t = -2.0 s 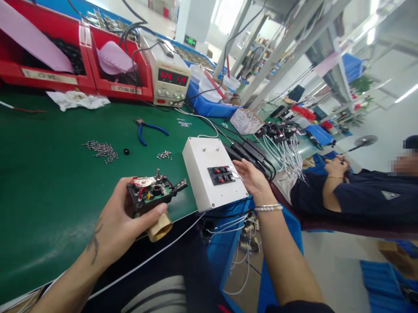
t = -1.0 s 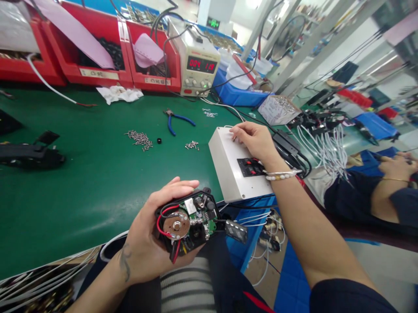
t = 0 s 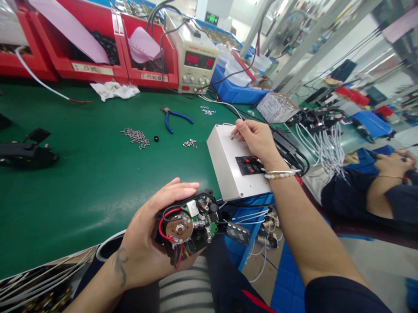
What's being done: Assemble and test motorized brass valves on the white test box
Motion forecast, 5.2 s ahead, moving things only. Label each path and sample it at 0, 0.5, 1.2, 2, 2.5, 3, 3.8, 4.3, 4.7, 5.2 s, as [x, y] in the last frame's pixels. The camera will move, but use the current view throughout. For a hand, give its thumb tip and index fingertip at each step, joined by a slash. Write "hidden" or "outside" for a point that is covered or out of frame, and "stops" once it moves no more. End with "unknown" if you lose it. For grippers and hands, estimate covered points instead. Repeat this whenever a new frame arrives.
brass valve with black motor housing: [189, 226] [189, 220] [182, 214] [178, 212] [180, 232] [185, 226] [190, 220] [189, 223] stops
left hand: [202, 234]/[198, 191] [204, 232]/[190, 191] [180, 185]/[191, 189] [175, 180]/[191, 191] [171, 189]/[188, 196] unknown
right hand: [237, 119]/[232, 136] [235, 119]/[232, 136] [231, 118]/[231, 135] [231, 119]/[231, 136] [231, 118]/[231, 135] [234, 117]/[232, 136] [227, 131]/[229, 132] stops

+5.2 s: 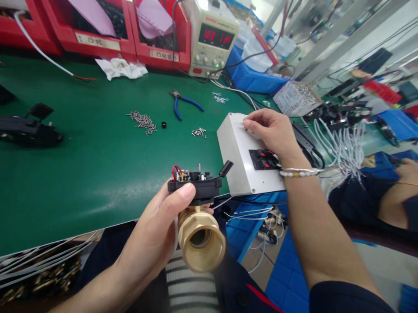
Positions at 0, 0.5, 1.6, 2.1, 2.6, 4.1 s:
left hand: [196, 177]/[203, 185] [194, 179]/[199, 191] [197, 180]/[203, 186] [204, 183]/[206, 185] unknown
right hand: [242, 123]/[243, 122] [241, 123]/[243, 122] [245, 113]/[245, 126] [244, 110]/[245, 126] stops

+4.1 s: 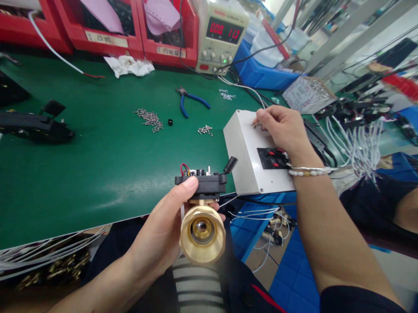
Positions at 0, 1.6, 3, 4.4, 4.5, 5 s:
brass valve with black motor housing: [202, 214] [204, 235] [203, 212] [203, 213] [202, 212] [201, 207]
left hand: [199, 173]/[210, 192] [193, 188]/[202, 190] [203, 174]/[211, 193] stops
right hand: [251, 107]/[253, 124] [253, 105]/[255, 124] [247, 118]/[251, 117] [253, 111]/[255, 124] [254, 110]/[256, 124] [249, 114]/[254, 123]

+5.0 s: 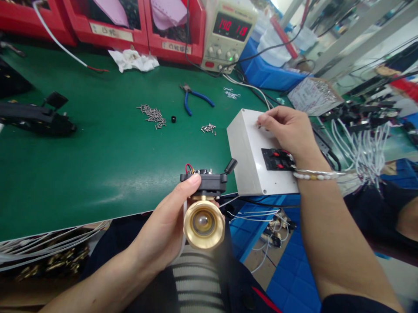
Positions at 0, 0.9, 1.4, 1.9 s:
right hand: [255, 114]/[259, 123] [251, 124]/[256, 121] [255, 117]/[260, 117] [257, 114]/[260, 118]

